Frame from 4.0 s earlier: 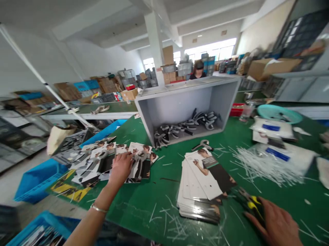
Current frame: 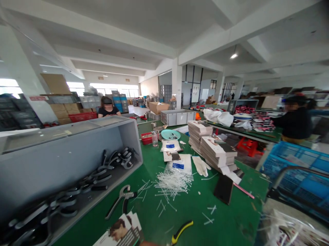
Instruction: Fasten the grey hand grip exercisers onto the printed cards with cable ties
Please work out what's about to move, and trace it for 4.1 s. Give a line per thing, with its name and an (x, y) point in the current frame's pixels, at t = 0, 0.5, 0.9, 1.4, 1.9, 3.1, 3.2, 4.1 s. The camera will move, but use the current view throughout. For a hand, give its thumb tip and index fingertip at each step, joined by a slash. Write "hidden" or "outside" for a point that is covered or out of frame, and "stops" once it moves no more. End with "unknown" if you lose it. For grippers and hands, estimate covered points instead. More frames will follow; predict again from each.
printed backing card: (117, 236) outside outside outside outside outside stops
white cable tie: hidden (157, 229) (134, 242) outside outside hidden hidden hidden

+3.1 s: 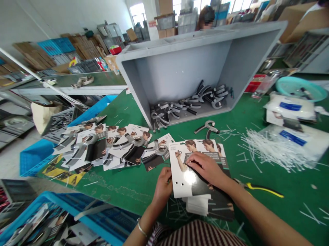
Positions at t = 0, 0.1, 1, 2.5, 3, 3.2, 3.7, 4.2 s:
printed backing card: (191, 169) (192, 169) (192, 168) (192, 167) (191, 167) (190, 166) (196, 162) (197, 167)
white cable tie: hidden hidden hidden (196, 160) (195, 162) (195, 162) (208, 159) hidden
left hand: (175, 178)/(180, 177) (177, 178)/(182, 176) (181, 177)/(183, 178) (188, 171)/(188, 169) (186, 170)/(186, 167) unknown
right hand: (190, 163)/(188, 165) (189, 162)/(188, 165) (189, 163)/(187, 164) (200, 161)/(192, 161) (198, 163)/(191, 162) (192, 165)/(191, 164) (211, 159)/(209, 160) (242, 145)/(245, 146)

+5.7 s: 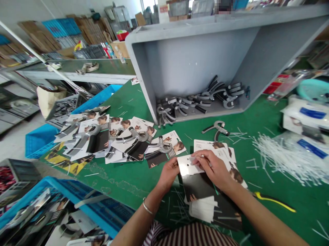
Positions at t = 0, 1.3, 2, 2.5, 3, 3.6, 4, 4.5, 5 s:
printed backing card: (197, 177) (196, 179) (196, 178) (205, 168) (208, 169) stops
grey hand grip exerciser: (217, 128) (217, 128) (217, 128) (210, 129) (241, 122) (206, 169) (205, 169) stops
white cable tie: (198, 157) (192, 163) (203, 175) (213, 186) (213, 186) hidden hidden hidden hidden
left hand: (186, 165)/(185, 162) (186, 168)/(187, 163) (178, 155)/(179, 153) (196, 179)/(191, 171) (180, 163)/(179, 156) (200, 169)/(203, 162) (213, 160)/(215, 160) (211, 162)/(212, 162) (211, 163)/(213, 163)
right hand: (200, 158)/(195, 156) (194, 163)/(188, 163) (191, 164)/(190, 167) (216, 130)/(212, 126) (251, 117)/(257, 119) (230, 184)/(231, 179) (214, 171)/(212, 173) stops

